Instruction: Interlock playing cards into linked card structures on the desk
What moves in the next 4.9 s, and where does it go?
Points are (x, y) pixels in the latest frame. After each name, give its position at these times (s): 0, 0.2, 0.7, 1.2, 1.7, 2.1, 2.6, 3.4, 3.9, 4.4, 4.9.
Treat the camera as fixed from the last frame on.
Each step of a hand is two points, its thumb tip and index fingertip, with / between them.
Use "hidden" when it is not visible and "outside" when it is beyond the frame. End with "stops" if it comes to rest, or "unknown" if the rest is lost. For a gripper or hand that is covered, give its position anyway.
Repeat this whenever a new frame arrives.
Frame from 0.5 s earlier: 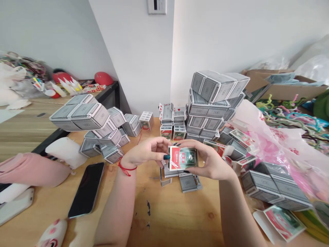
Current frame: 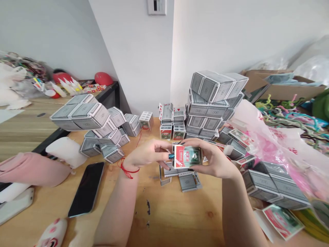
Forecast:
red and green card box: (187, 156) (188, 157) (188, 157) (188, 157) (188, 154) (190, 150) (191, 149) (192, 147) (191, 147) stops
left hand: (174, 159)/(183, 152) (175, 161)/(184, 155) (176, 160)/(184, 156) (178, 161)/(183, 157) (179, 157)/(183, 153) (181, 150)/(182, 148) (184, 148)/(182, 148) (185, 146)/(187, 148) (184, 147)/(183, 156) (185, 147)/(180, 157) (183, 144)/(181, 154)
right hand: (191, 168)/(184, 146) (192, 168)/(185, 147) (192, 169)/(185, 147) (191, 168)/(183, 147) (188, 164)/(181, 145) (190, 160)/(186, 140) (191, 159)/(188, 139) (186, 152)/(188, 139) stops

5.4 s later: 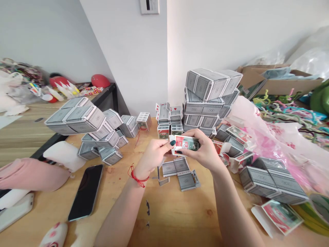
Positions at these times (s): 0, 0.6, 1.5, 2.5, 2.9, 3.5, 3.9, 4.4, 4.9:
red and green card box: (186, 145) (184, 144) (193, 144) (183, 151) (178, 153) (166, 148) (160, 145) (154, 149) (162, 150)
left hand: (178, 142)/(179, 150) (173, 142)/(176, 144) (161, 131)/(158, 144) (165, 133)/(160, 144) (178, 144)/(178, 142) (162, 134)/(164, 141) (150, 130)/(153, 136) (136, 128)/(140, 139) (150, 129)/(153, 141)
right hand: (181, 150)/(182, 139) (181, 154)/(182, 138) (189, 154)/(190, 136) (180, 163)/(176, 142) (179, 163)/(174, 143) (201, 132)/(192, 144) (189, 135)/(192, 149) (185, 135)/(190, 150) (181, 136)/(180, 144)

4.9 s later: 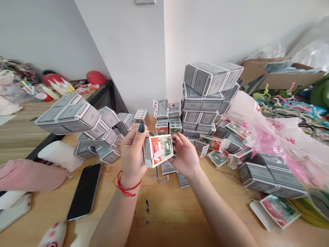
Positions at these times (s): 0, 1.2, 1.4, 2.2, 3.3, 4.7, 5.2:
red and green card box: (160, 149) (184, 145) (190, 140) (187, 139) (190, 146) (194, 133) (214, 124)
deck of playing cards: hidden hidden hidden hidden hidden (176, 144) (179, 138)
left hand: (145, 127)/(150, 140) (168, 139)/(166, 133) (179, 151)/(177, 145) (174, 151)/(174, 152) (182, 150)/(181, 144) (179, 143)/(181, 140) (174, 143)/(176, 137)
right hand: (179, 133)/(178, 142) (195, 127)/(195, 137) (199, 126)/(198, 135) (204, 127)/(199, 134) (201, 128)/(198, 131) (206, 140)/(207, 120) (230, 128)/(232, 119)

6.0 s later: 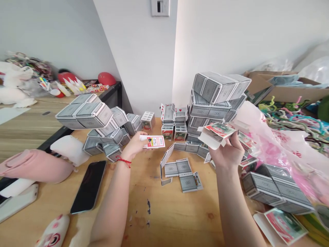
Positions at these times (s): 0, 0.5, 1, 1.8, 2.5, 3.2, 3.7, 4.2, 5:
red and green card box: (218, 132) (207, 134) (185, 141) (185, 141) (191, 142) (200, 140) (237, 145) (264, 148) (270, 152)
deck of playing cards: (153, 141) (157, 150) (159, 153) stops
single joker card: hidden hidden hidden hidden (180, 147) (159, 138) (158, 147) stops
left hand: (151, 141)/(149, 136) (153, 145)/(152, 140) (184, 153)/(190, 145) (181, 150)/(182, 144) (175, 150)/(176, 150) (153, 142)/(152, 144) (151, 158)/(155, 152) (157, 151)/(159, 143) (153, 153)/(155, 145)
right hand: (236, 132)/(230, 125) (222, 131)/(214, 127) (196, 135)/(192, 136) (193, 134)/(191, 136) (204, 132)/(201, 135) (210, 132)/(205, 133) unknown

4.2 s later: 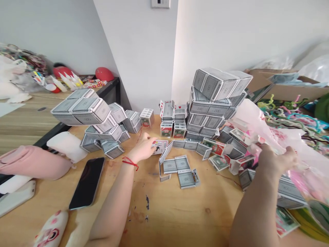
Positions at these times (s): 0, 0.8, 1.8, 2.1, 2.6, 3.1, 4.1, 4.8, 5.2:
red and green card box: (261, 145) (269, 149) stops
single joker card: (160, 145) (159, 145) (156, 141) (165, 143) (161, 136) (161, 135) (162, 137) (167, 144) (166, 146)
flat panel of interlocked cards: (183, 170) (183, 170) (194, 158) (210, 150) (178, 146) (178, 142) (175, 145) (175, 157) (176, 160)
bent strip of linked cards: (185, 145) (183, 145) (185, 146) (157, 184) stops
left hand: (156, 148)/(158, 140) (152, 150)/(154, 142) (153, 146)/(153, 142) (162, 147)/(161, 143) (159, 138)/(160, 134) (158, 138)/(160, 133) (157, 141)/(160, 137) (161, 139)/(162, 140) (161, 140)/(162, 143)
right hand: (262, 145)/(286, 144) (185, 145)/(183, 144) (202, 164)/(202, 163) (217, 154)/(219, 151) (185, 144)/(190, 135) (187, 139)/(189, 130) (183, 141)/(185, 134) (180, 144)/(181, 139) (180, 146)/(180, 139)

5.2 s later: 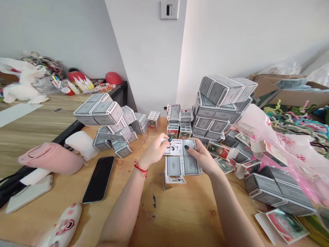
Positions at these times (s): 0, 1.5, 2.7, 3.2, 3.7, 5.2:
flat panel of interlocked cards: (183, 160) (184, 161) (182, 158) (176, 157) stops
left hand: (169, 141)/(170, 144) (178, 145)/(177, 147) (174, 142)/(170, 151) (171, 141)/(170, 147) (171, 140)/(169, 148) (172, 141)/(168, 149)

